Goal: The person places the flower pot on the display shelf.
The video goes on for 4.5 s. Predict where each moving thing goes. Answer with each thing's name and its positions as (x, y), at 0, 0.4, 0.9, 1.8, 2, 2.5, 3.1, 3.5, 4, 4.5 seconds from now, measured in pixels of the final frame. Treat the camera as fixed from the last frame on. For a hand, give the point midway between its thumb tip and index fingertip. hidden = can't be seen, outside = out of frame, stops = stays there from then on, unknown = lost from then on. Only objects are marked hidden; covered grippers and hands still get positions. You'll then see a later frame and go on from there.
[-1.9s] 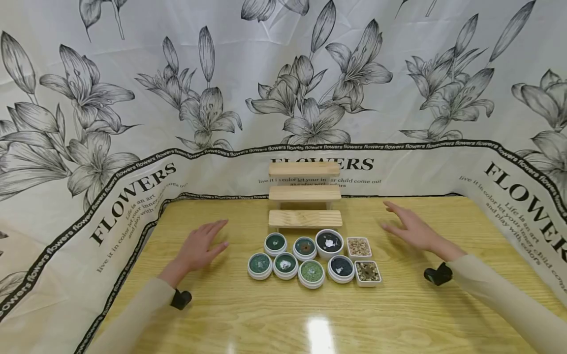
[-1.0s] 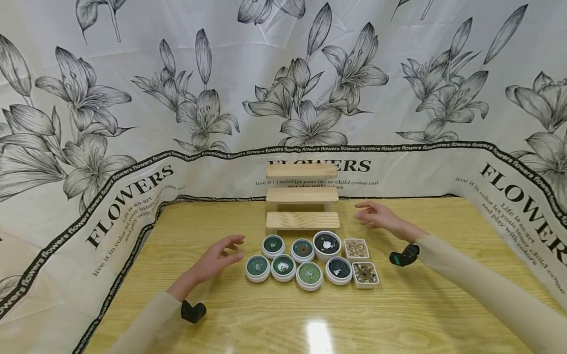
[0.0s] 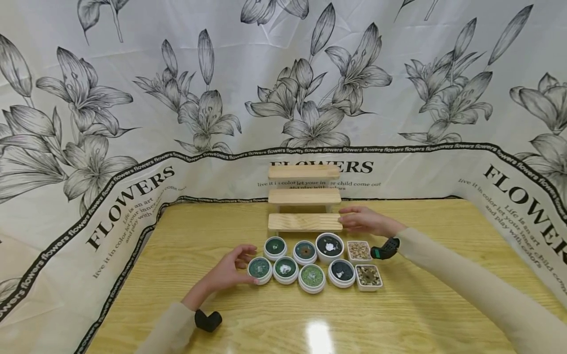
white round pot with teal top: (260, 270) (259, 270) (260, 269) (259, 269) (259, 269) (255, 266) (258, 256) (266, 249) (276, 239) (285, 231)
left hand: (267, 262) (268, 266) (269, 269) (269, 269) (269, 268) (266, 265) (268, 256) (275, 248) (285, 239) (294, 231)

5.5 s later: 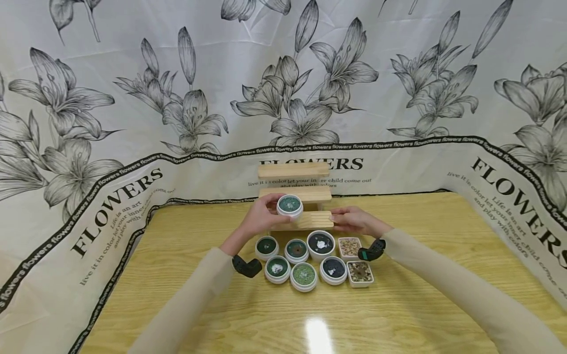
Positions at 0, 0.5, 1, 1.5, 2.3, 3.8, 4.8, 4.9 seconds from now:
white round pot with teal top: (290, 206) (297, 194) (302, 184) (307, 171) (311, 163) (316, 162) stops
left hand: (299, 206) (306, 195) (311, 185) (316, 172) (320, 165) (324, 162) stops

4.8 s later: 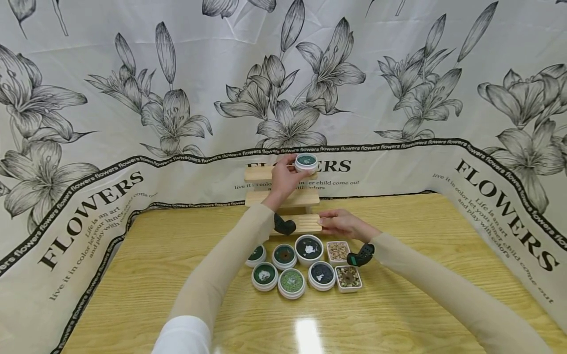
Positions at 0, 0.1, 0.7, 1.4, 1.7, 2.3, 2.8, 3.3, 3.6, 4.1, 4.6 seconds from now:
left hand: (313, 163) (313, 163) (308, 164) (304, 174) (299, 177) (289, 191) (280, 204) (270, 219) (262, 225) (249, 234) (252, 243)

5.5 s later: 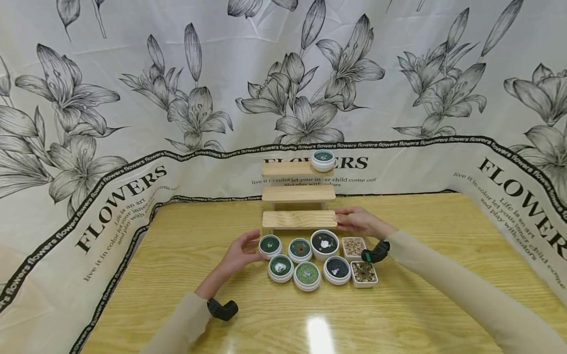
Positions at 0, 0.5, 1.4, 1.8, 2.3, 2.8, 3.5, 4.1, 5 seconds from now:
white round pot with dark green top: (270, 246) (270, 246) (270, 246) (270, 247) (265, 247) (265, 247) (259, 238) (264, 233) (271, 226)
left hand: (271, 242) (276, 243) (278, 244) (278, 245) (275, 246) (276, 244) (271, 237) (275, 232) (283, 223)

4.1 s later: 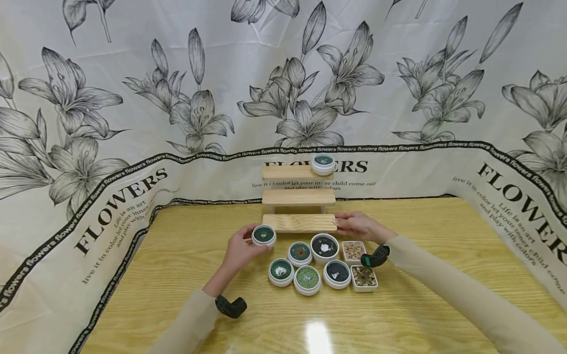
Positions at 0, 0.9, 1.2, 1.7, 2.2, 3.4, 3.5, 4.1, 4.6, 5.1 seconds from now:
white round pot with dark green top: (264, 236) (272, 228) (276, 220) (282, 208) (288, 202) (297, 183) (295, 182) (298, 171) stops
left hand: (275, 235) (283, 226) (287, 219) (293, 207) (299, 200) (307, 181) (307, 180) (309, 169) stops

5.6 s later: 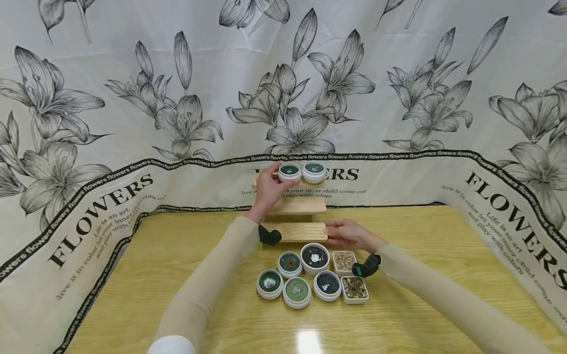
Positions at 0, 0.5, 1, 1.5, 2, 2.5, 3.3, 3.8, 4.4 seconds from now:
left hand: (298, 170) (297, 171) (293, 174) (289, 188) (287, 204) (277, 221) (270, 245) (272, 256) (275, 267)

